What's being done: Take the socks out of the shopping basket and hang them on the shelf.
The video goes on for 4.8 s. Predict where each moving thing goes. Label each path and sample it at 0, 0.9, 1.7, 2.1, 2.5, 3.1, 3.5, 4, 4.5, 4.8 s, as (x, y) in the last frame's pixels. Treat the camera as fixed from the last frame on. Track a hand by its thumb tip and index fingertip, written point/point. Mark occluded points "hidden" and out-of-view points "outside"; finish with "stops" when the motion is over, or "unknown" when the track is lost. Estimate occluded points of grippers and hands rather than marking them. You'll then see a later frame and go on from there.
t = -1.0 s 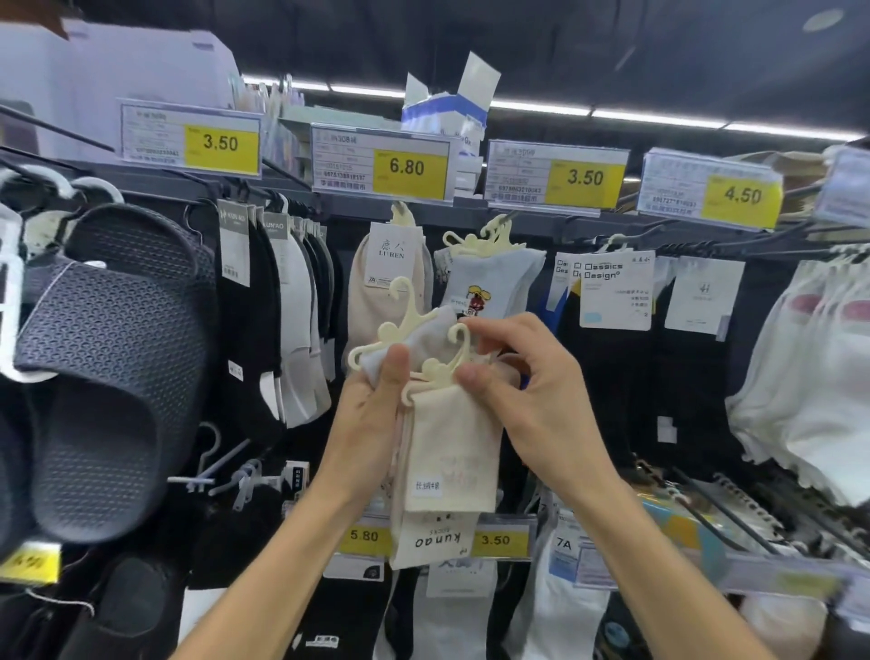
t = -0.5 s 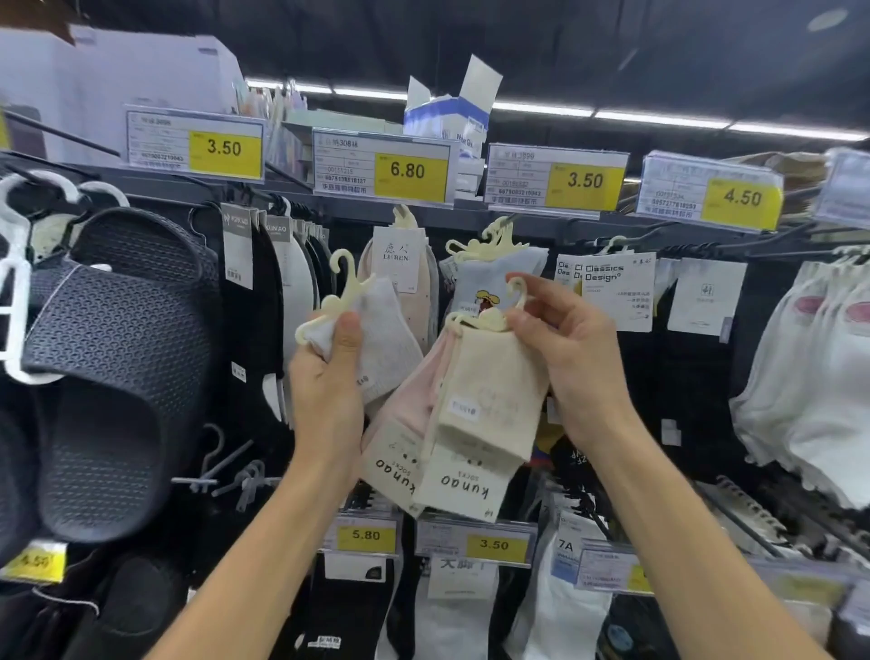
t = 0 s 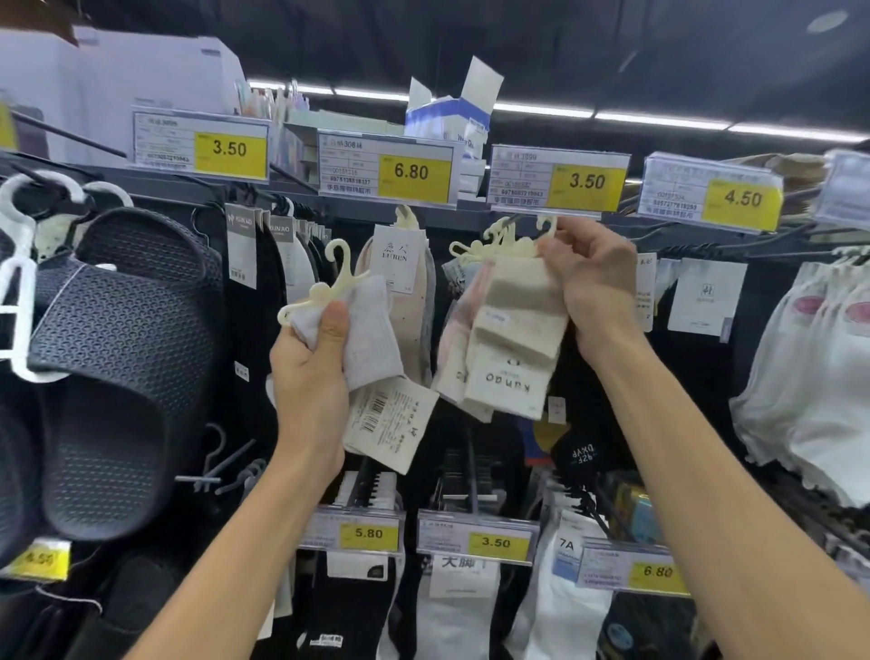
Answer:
cream and pink folded Kunao socks bunch: (511, 324) (511, 358) (511, 358) (511, 358) hidden hidden hidden hidden hidden hidden
pale grey folded socks on hanger: (359, 337) (454, 366) (493, 303) (515, 297) stops
left hand: (338, 295)/(351, 296) (436, 304)/(467, 301) (466, 340)/(451, 305) (704, 547)/(708, 473) unknown
right hand: (539, 238)/(533, 231) (455, 331)/(459, 295) (517, 267)/(530, 229) (724, 507)/(705, 458) unknown

